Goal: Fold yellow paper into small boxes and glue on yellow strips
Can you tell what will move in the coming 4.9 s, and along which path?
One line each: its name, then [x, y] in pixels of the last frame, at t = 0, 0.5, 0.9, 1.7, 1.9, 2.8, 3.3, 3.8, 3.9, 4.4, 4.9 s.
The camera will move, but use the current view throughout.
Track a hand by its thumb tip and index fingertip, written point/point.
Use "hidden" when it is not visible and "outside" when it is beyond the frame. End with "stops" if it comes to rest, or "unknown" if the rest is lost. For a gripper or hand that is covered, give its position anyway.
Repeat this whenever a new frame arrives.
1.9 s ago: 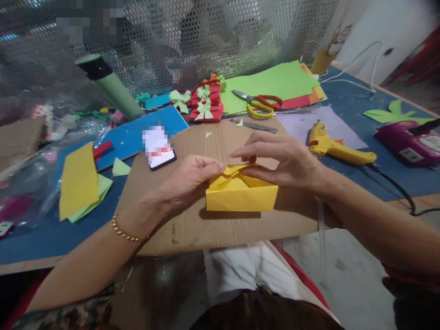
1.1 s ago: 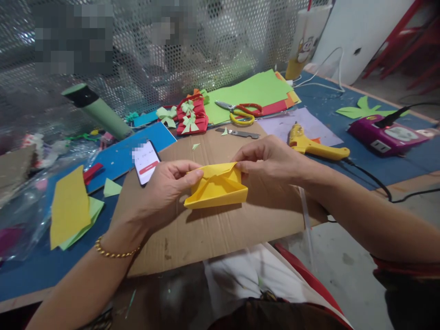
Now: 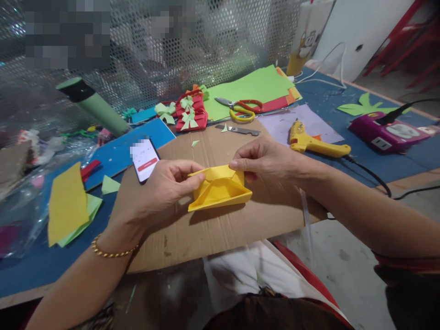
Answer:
folded yellow paper box: [220, 189] [221, 198] [219, 199] [220, 200] [221, 203] [229, 204] [230, 198] [229, 191] [229, 190] [227, 197] [228, 201]
left hand: [209, 178]/[210, 183] [219, 181]/[215, 191] [221, 184]/[215, 190] [220, 182]/[216, 191] [219, 183]/[215, 197] [221, 184]/[210, 195] [229, 179]/[207, 198] [207, 184]/[210, 188] [206, 182]/[208, 186] [228, 179]/[209, 193] [227, 188]/[209, 195]
right hand: [218, 171]/[243, 178] [219, 175]/[240, 182] [214, 175]/[245, 183] [214, 172]/[243, 180] [207, 179]/[244, 183] [222, 182]/[241, 189] [217, 180]/[241, 186] [217, 175]/[239, 180] [218, 175]/[241, 181] [214, 180]/[239, 186] [216, 183]/[236, 188]

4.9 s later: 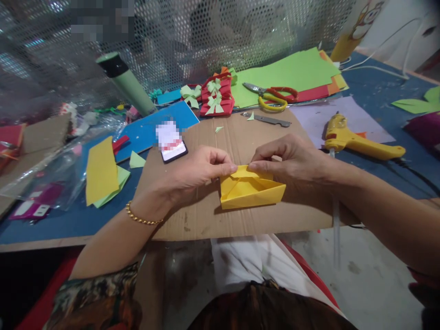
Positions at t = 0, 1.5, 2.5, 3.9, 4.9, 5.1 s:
folded yellow paper box: [250, 189] [250, 186] [251, 187] [256, 195] [259, 188] [262, 190]
left hand: [252, 175]/[231, 179] [238, 168]/[227, 181] [241, 170]/[230, 184] [242, 176]/[229, 186] [241, 168]/[236, 184] [243, 168]/[236, 184]
right hand: [240, 168]/[258, 178] [240, 166]/[259, 176] [239, 168]/[261, 176] [232, 170]/[252, 175] [231, 160]/[274, 168] [230, 161]/[267, 170]

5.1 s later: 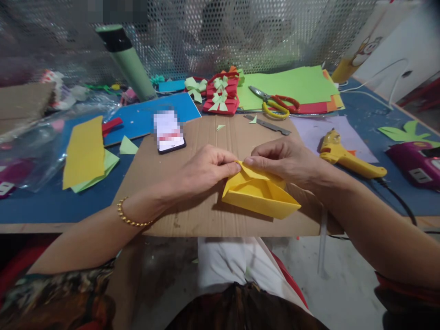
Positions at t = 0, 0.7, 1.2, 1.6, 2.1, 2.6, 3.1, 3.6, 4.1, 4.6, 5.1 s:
folded yellow paper box: [258, 192] [259, 194] [260, 195] [260, 195] [260, 194] [253, 183] [251, 168] [248, 164] [251, 172] [248, 159] [248, 163]
left hand: [242, 168]/[234, 184] [242, 168]/[231, 183] [238, 172]/[234, 184] [266, 164]/[234, 180] [262, 162]/[233, 177] [244, 153]/[229, 173] [235, 143]/[222, 162] [230, 137]/[222, 157] [243, 145]/[225, 164] [228, 133]/[222, 155] [234, 137]/[224, 157]
right hand: [232, 159]/[265, 173] [232, 166]/[262, 174] [234, 168]/[256, 173] [233, 163]/[258, 171] [233, 163]/[262, 171] [242, 163]/[267, 170] [278, 123]/[274, 160] [261, 141]/[278, 160] [247, 149]/[268, 163] [267, 124]/[277, 157] [256, 138]/[276, 156]

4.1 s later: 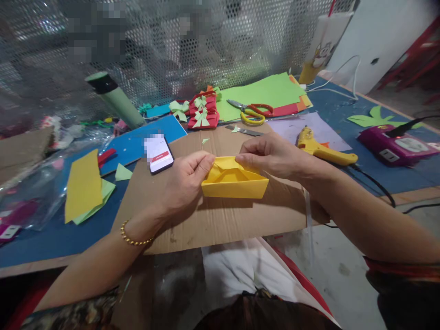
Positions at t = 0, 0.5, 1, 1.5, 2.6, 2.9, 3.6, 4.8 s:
folded yellow paper box: [234, 179] [227, 169] [230, 171] [229, 177] [226, 182] [229, 179] [224, 174] [221, 172]
left hand: [222, 156]/[210, 176] [207, 149]/[204, 168] [213, 151]/[208, 170] [224, 150]/[207, 172] [222, 164]/[212, 175] [219, 164]/[212, 176] [215, 161]/[206, 170] [172, 193]/[166, 201]
right hand: [227, 159]/[249, 168] [233, 138]/[255, 161] [231, 149]/[255, 160] [227, 156]/[250, 166] [223, 158]/[249, 169] [228, 158]/[249, 168] [233, 136]/[245, 157] [255, 128]/[261, 131]

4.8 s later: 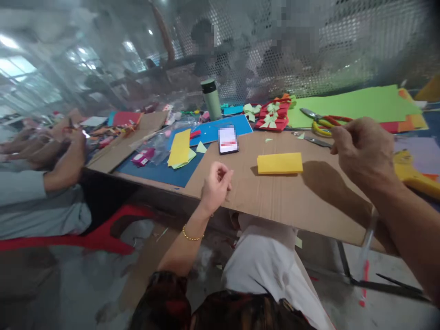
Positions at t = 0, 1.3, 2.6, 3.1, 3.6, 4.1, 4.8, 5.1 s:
folded yellow paper box: [280, 164] [280, 164] [280, 164] [281, 162] [277, 149] [281, 145] stops
yellow paper strip: [179, 148] [173, 139] hidden [192, 145] [181, 137] [212, 142] [309, 157] [286, 186]
left hand: [233, 168]/[228, 172] [189, 147]/[182, 137] unknown
right hand: [331, 134]/[338, 138] [321, 139]/[334, 141] [320, 137]/[334, 144] [293, 160]/[290, 142] [279, 158]/[279, 128] [332, 107]/[325, 109] [352, 155]/[357, 170] [325, 199]/[313, 199]

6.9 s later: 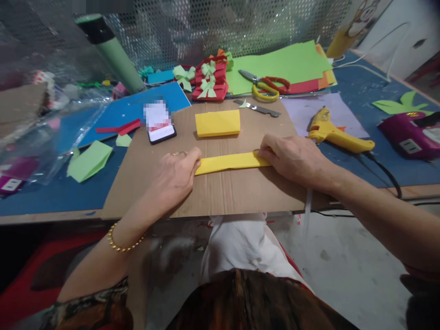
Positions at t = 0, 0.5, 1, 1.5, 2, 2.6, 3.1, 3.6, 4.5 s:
yellow hot glue gun: [334, 134] [334, 134] [334, 134] [334, 134] [334, 134] [334, 134] [334, 134] [321, 128] [370, 130]
left hand: [196, 161]/[196, 169] [195, 162]/[196, 167] [193, 162]/[196, 158] [192, 157]/[188, 157] [198, 165]/[225, 160] [202, 167]/[217, 161] [195, 164]/[225, 160] [194, 162]/[220, 158] [202, 165]/[225, 159]
right hand: [259, 153]/[261, 154] [261, 154]/[265, 153] [260, 154]/[267, 150] [261, 154]/[271, 146] [258, 152]/[266, 144] [221, 197]/[220, 167] [248, 185]/[249, 171] [329, 136]/[335, 137] [221, 200]/[232, 161]

